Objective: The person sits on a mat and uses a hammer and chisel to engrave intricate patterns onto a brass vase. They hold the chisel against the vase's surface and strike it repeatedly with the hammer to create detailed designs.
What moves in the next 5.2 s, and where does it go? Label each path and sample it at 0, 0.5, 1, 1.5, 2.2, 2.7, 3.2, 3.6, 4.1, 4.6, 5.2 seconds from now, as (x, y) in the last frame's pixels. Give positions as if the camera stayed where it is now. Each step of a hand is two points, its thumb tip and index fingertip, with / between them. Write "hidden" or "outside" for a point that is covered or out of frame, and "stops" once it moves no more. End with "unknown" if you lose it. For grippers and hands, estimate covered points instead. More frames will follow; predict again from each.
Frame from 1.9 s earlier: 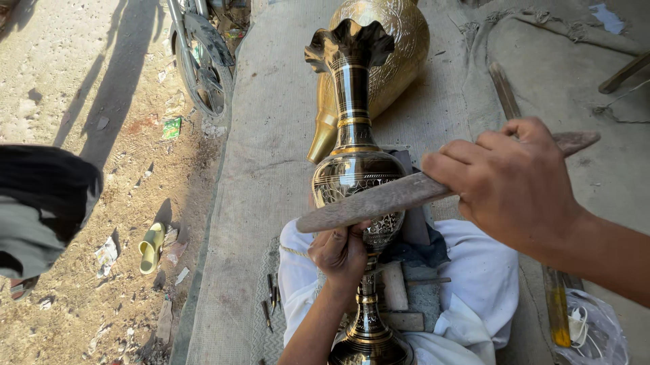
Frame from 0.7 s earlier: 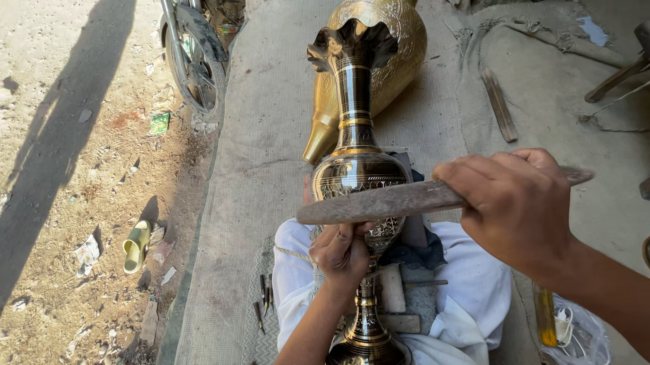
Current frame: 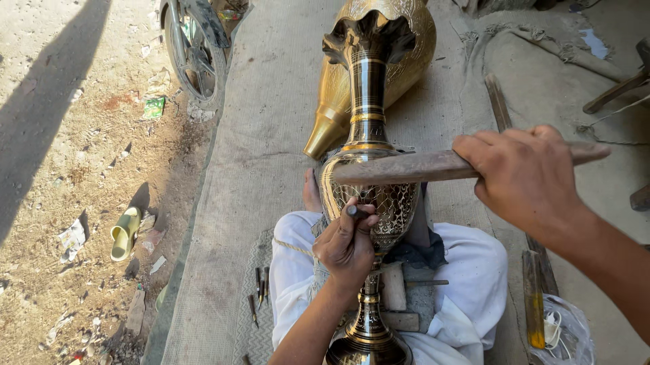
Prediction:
wooden stick hammer: (465, 164) (421, 155) (476, 168) (474, 139) (462, 184) (466, 183) (477, 177) (469, 189) (489, 173) (533, 87) (554, 79)
small metal chisel: (353, 214) (357, 213) (361, 195) (377, 196) hidden hidden (396, 200) (400, 196) (405, 192) (384, 191) (285, 177)
left hand: (363, 213)/(352, 198) (360, 213)/(355, 196) (365, 209)/(359, 181) (365, 206)/(378, 185) (366, 210)/(386, 192) (369, 210)/(389, 187) (375, 213)/(394, 188) (379, 209)/(400, 188) (380, 212)/(402, 184) (371, 209)/(381, 181) (302, 188)/(288, 174)
right hand: (479, 164)/(459, 147) (445, 170)/(433, 141) (462, 202)/(479, 179) (460, 169)/(466, 147) (491, 185)/(474, 167) (497, 190)/(481, 172) (474, 192)/(479, 170) (500, 196)/(485, 177) (495, 195)/(501, 176) (466, 147)/(474, 123) (520, 125)/(544, 98)

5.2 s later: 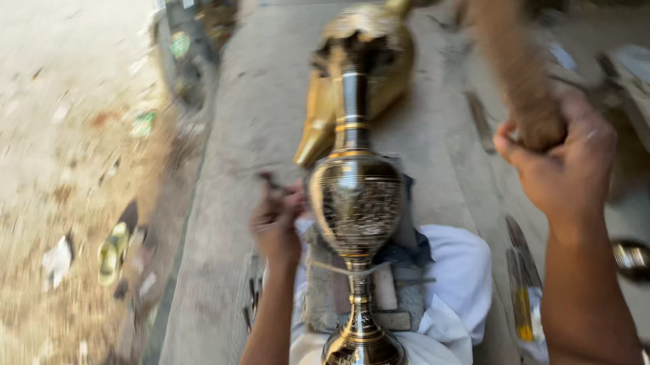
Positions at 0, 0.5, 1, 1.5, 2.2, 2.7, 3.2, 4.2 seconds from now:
wooden stick hammer: (523, 86) (540, 207) (409, 193) (353, 161) (346, 172) (369, 185) (367, 187) (371, 183)
small metal chisel: (276, 188) (267, 190) (316, 201) (305, 204) (295, 204) (298, 207) (298, 206) (304, 205)
left hand: (293, 198)/(279, 184) (281, 207)/(276, 193) (325, 213)/(321, 192) (315, 213)/(308, 192) (303, 211)/(301, 195) (305, 210)/(310, 203) (303, 210)/(310, 206) (315, 212)/(319, 207)
right hand: (496, 129)/(516, 103) (484, 212)/(510, 197) (424, 206)/(413, 172) (383, 172)/(365, 148) (372, 183)/(360, 167) (374, 191)/(364, 163) (380, 193)/(373, 170) (388, 190)/(380, 167)

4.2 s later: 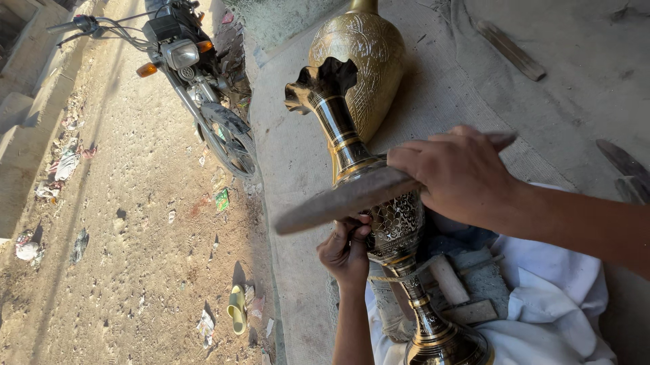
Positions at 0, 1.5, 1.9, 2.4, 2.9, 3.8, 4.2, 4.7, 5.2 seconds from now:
wooden stick hammer: (394, 180) (368, 170) (383, 176) (372, 179) (366, 177) (392, 172) (401, 150) (412, 163) (456, 154)
small metal chisel: (350, 222) (349, 217) (348, 219) (343, 220) (341, 221) (347, 217) (349, 208) (363, 206) (373, 202)
left hand: (364, 224)/(364, 219) (362, 222)/(359, 213) (363, 222)/(359, 215) (357, 225)/(346, 213) (352, 224)/(348, 217) (357, 221)/(354, 212) (363, 216)/(346, 198) (375, 215)/(362, 196) (381, 210)/(374, 192)
right hand: (415, 179)/(395, 163) (395, 171)/(377, 156) (403, 177)/(378, 165) (401, 182)/(381, 164) (396, 179)/(379, 164) (414, 182)/(412, 168) (417, 153)/(402, 136) (429, 168)/(407, 149) (495, 157)/(466, 137)

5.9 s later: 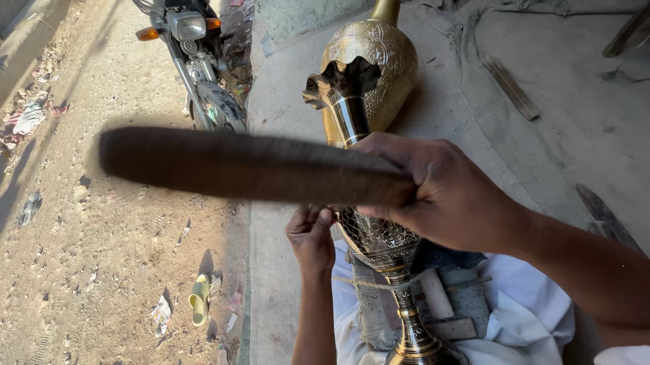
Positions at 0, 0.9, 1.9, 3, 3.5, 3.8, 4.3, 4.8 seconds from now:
wooden stick hammer: (330, 175) (452, 173) (478, 196) (481, 213) (522, 153) (474, 192) (475, 190) (464, 187)
small metal chisel: hidden (378, 194) (374, 203) hidden (390, 189) (391, 189) (392, 189) (373, 194)
left hand: (327, 211)/(311, 188) (371, 208)/(378, 189) (370, 216)/(375, 193) (373, 211)/(382, 194) (381, 200)/(390, 183) (388, 210)/(395, 196) (380, 201)/(391, 181) (366, 207)/(374, 186)
right hand: (373, 215)/(365, 187) (464, 196)/(451, 168) (486, 214)/(481, 192) (503, 222)/(506, 195) (474, 193)/(484, 170) (486, 203)/(490, 184) (493, 208)/(482, 177) (473, 206)/(477, 180)

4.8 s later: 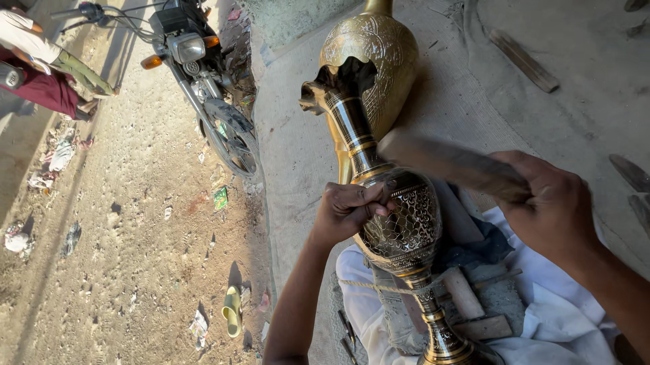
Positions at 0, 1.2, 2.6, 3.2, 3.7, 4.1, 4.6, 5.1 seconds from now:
wooden stick hammer: (482, 174) (490, 203) (508, 179) (483, 174) (481, 156) (474, 166) (472, 166) (482, 167)
small metal chisel: (386, 193) (380, 203) (394, 180) (386, 179) (380, 182) (378, 185) stops
left hand: (381, 206)/(386, 185) (380, 214)/(387, 201) (390, 196)/(395, 174) (385, 198)/(386, 172) (381, 198)/(381, 170) (377, 200)/(378, 178) (372, 201)/(374, 186) (371, 201)/(375, 183)
right hand: (495, 193)/(496, 165) (513, 214)/(508, 183) (523, 189)/(504, 159) (508, 197)/(493, 172) (492, 168)/(481, 137) (494, 178)/(479, 147) (480, 191)/(483, 168) (497, 197)/(486, 169)

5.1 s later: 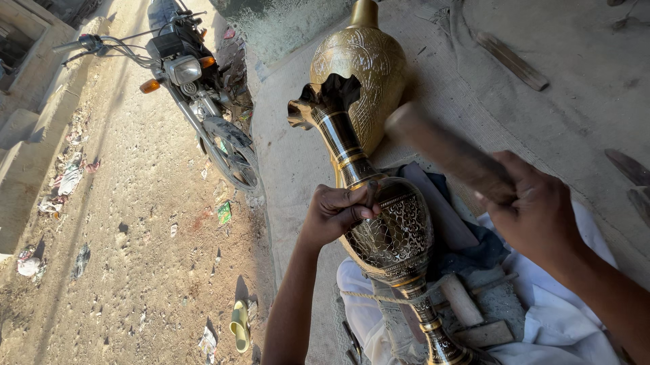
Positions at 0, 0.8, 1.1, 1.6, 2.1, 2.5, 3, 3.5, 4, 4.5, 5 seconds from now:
wooden stick hammer: (475, 170) (485, 174) (482, 181) (487, 149) (513, 168) (466, 188) (433, 134) (444, 147) (431, 140) (421, 122) (433, 143)
small metal chisel: (371, 195) (373, 194) (376, 193) (387, 189) (337, 170) (378, 173) (363, 184) (356, 188) stops
left hand: (368, 210)/(370, 192) (368, 209)/(373, 189) (372, 207)/(375, 184) (381, 206)/(385, 184) (351, 189)/(337, 163) (382, 195)/(377, 165) (370, 204)/(367, 186) (363, 207)/(356, 179) (364, 206)/(364, 189) (364, 207)/(366, 191) (363, 208)/(361, 183)
right hand: (492, 199)/(479, 172) (496, 195)/(492, 164) (502, 196)/(495, 167) (484, 174)/(486, 151) (488, 210)/(504, 191) (481, 211)/(475, 172) (462, 161)/(443, 137) (457, 156)/(438, 132) (444, 159)/(434, 141) (442, 154)/(432, 131) (450, 155)/(433, 135)

